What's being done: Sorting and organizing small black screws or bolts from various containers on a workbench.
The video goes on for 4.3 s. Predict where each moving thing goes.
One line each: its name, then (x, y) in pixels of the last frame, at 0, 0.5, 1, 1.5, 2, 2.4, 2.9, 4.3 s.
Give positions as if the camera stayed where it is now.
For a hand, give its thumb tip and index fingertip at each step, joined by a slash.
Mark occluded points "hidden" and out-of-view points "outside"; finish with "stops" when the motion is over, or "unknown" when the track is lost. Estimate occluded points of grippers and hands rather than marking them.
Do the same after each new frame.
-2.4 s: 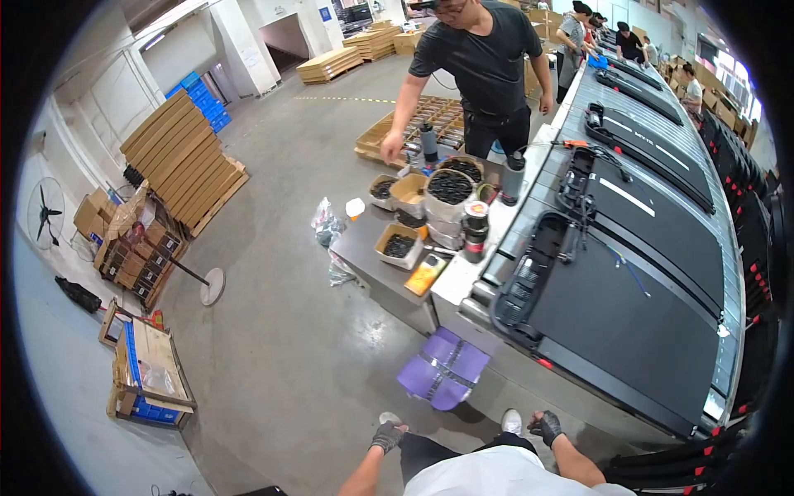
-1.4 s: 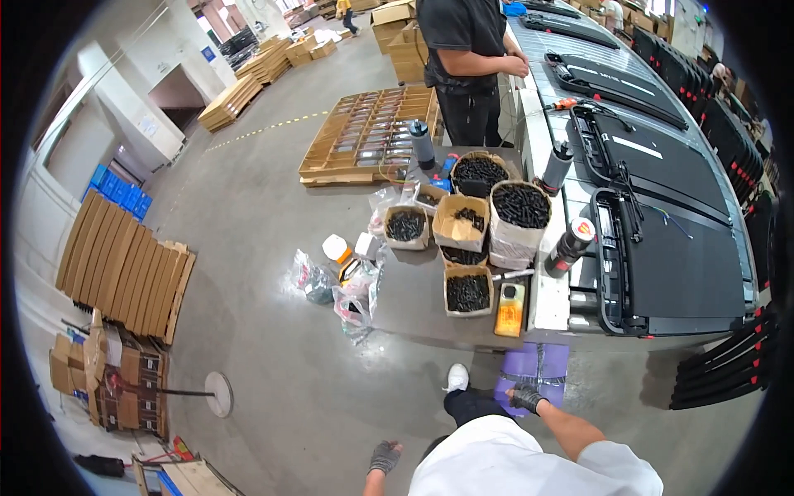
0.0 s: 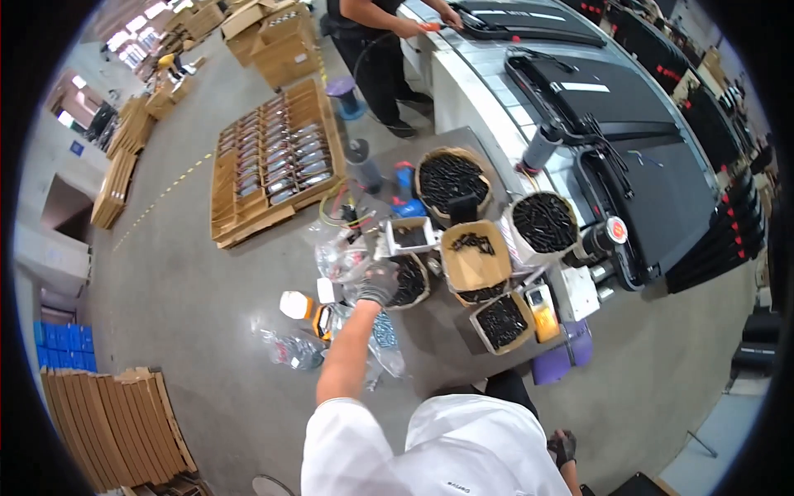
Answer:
black bolts: hidden hidden hidden hidden (391, 283) hidden hidden (492, 362)
left hand: (395, 274)/(396, 270) (385, 307)/(379, 300) (394, 277)/(392, 275) (405, 275)/(404, 274) (393, 284)/(389, 276) (395, 267)/(396, 270) (410, 279)/(406, 275) (490, 369)/(489, 360)
right hand: (560, 431)/(558, 433) (570, 407)/(568, 409) (550, 442)/(551, 444) (574, 416)/(571, 419) (547, 380)/(545, 381) (564, 440)/(563, 443) (574, 409)/(570, 414) (500, 367)/(502, 363)

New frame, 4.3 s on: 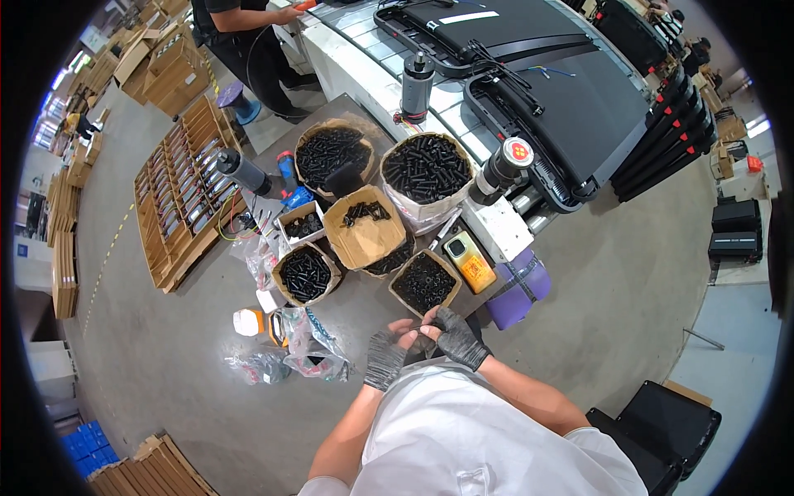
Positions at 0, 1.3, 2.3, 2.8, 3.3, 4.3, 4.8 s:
black bolts: (416, 326) (388, 317) (411, 295) (411, 291) (406, 289) (415, 287) (413, 287)
small black washers: hidden (432, 284) (422, 304) (422, 306) (421, 303) (421, 303) (425, 288)
left hand: (415, 334)/(412, 324) (385, 321)/(385, 315) (409, 302)/(403, 294) (412, 299)/(405, 292) (402, 296)/(397, 291) (409, 289)/(410, 287) (405, 286)/(410, 283)
right hand: (426, 329)/(427, 324) (440, 272)/(430, 271) (431, 303)/(418, 289) (428, 300)/(415, 291) (434, 303)/(420, 285) (429, 299)/(419, 277) (431, 293)/(428, 268)

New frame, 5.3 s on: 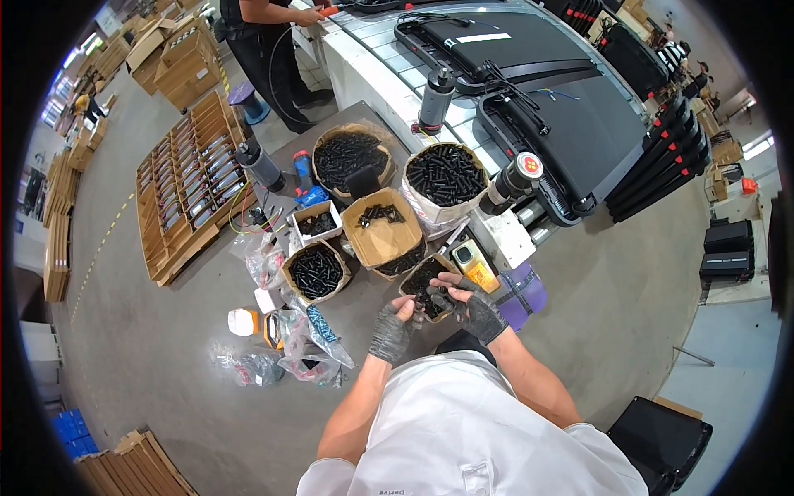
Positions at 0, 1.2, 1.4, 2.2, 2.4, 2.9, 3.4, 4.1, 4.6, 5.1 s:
black bolts: (416, 301) (428, 299) (428, 298) (429, 296) (427, 295) (417, 288) (372, 221) hidden hidden hidden
left hand: (410, 302)/(414, 297) (426, 304)/(428, 302) (424, 302)/(426, 301) (425, 304)/(427, 299) (423, 302)/(427, 296) (420, 296)/(417, 281) (381, 225)/(371, 220) (303, 281)/(300, 276) (312, 279)/(315, 268) (306, 267)/(303, 268)
right hand: (455, 290)/(442, 275) (442, 294)/(436, 285) (440, 294)/(434, 290) (435, 300)/(434, 294) (434, 301)/(434, 295) (423, 287)/(423, 279) (434, 274)/(430, 274) (451, 312)/(443, 301) (463, 301)/(455, 298) (462, 306)/(455, 304)

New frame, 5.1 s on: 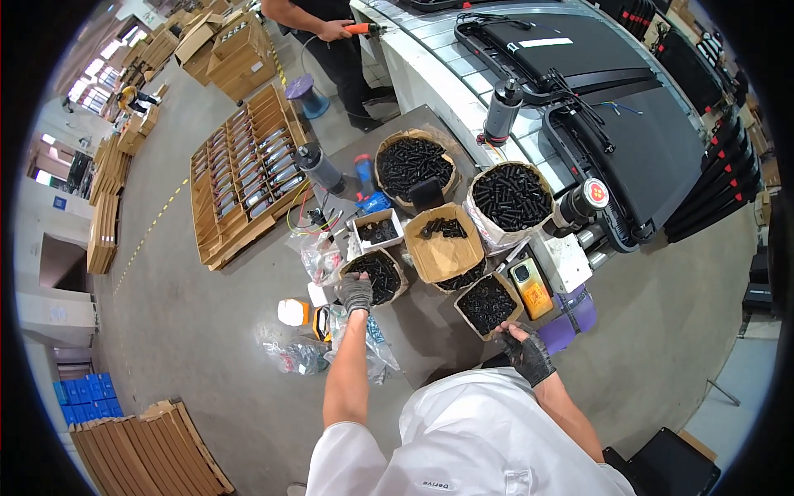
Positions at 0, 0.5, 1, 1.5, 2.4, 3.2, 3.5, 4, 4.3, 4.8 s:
black bolts: (361, 275) (371, 282) (383, 289) (454, 327) (457, 339) (474, 332) (462, 338) (450, 347) (457, 346) (461, 333)
left hand: (363, 272)/(358, 273) (375, 282)/(369, 280) (390, 291)/(391, 287) (450, 333)/(453, 325) (451, 343)/(452, 335) (473, 334)/(475, 332) (458, 335)/(464, 331) (441, 345)/(446, 340) (448, 343)/(453, 337) (453, 332)/(459, 326)
right hand: (514, 328)/(507, 325) (515, 325)/(509, 322) (496, 325)/(489, 323) (463, 328)/(461, 323) (502, 319)/(491, 319) (489, 332)/(479, 316) (496, 324)/(497, 307) (484, 307)/(483, 303) (491, 307)/(489, 304) (502, 298)/(488, 299)

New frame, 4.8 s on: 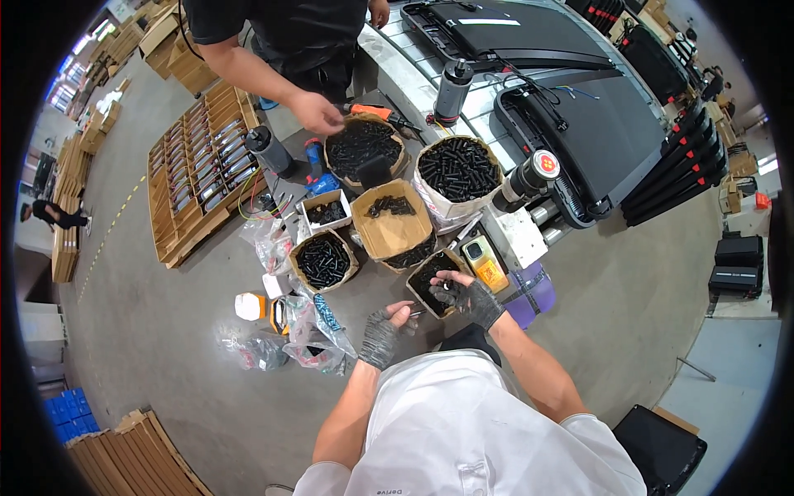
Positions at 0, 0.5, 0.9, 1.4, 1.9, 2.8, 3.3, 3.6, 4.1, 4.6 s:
black bolts: (416, 311) (421, 307) (428, 303) (429, 299) (420, 307) (432, 310) (441, 306) (441, 306) (427, 303) (427, 304)
small black washers: (444, 289) (442, 303) (439, 305) (439, 304) (448, 303) (456, 298) (446, 309) (448, 308) (453, 303) (458, 299)
left hand: (407, 310)/(413, 304) (411, 306)/(416, 299) (417, 305)/(420, 297) (419, 301)/(423, 294) (409, 304)/(417, 298) (425, 309)/(432, 304) (436, 307)/(444, 309) (436, 309)/(444, 307) (418, 305)/(428, 300) (418, 306)/(427, 301)
right hand: (456, 274)/(442, 276) (450, 299)/(442, 292) (446, 302)/(439, 297) (447, 301)/(438, 297) (462, 299)/(449, 293) (464, 291)/(456, 287) (452, 297)/(444, 290) (454, 297)/(443, 290) (468, 301)/(457, 285) (464, 302)/(460, 290)

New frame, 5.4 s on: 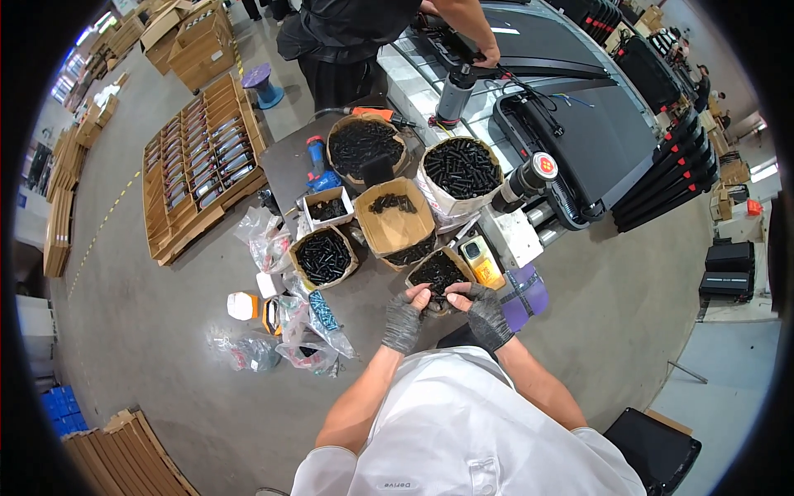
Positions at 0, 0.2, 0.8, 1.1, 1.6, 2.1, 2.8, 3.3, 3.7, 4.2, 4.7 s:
black bolts: (435, 294) (437, 293) (440, 291) (440, 289) (443, 286) (434, 295) (380, 206) hidden hidden hidden hidden
small black washers: (444, 296) (446, 295) (447, 292) (447, 290) (449, 286) (439, 294) (452, 271) (461, 282) (449, 301) (447, 305) hidden
left hand: (426, 292)/(428, 286) (428, 292)/(430, 286) (430, 290)/(435, 284) (429, 289)/(435, 283) (439, 294)/(439, 281) (440, 301)/(434, 291) (391, 206)/(381, 205) (383, 200)/(376, 193) (308, 271)/(304, 266) (340, 243)/(328, 245) (335, 246)/(330, 245)
right hand: (453, 298)/(449, 292) (452, 297)/(447, 293) (452, 293)/(449, 287) (455, 289)/(451, 284) (455, 284)/(451, 279) (445, 291)/(444, 286) (457, 265)/(449, 262) (465, 279)/(457, 278) (457, 294)/(449, 296) (459, 300)/(452, 299) (453, 296)/(445, 297)

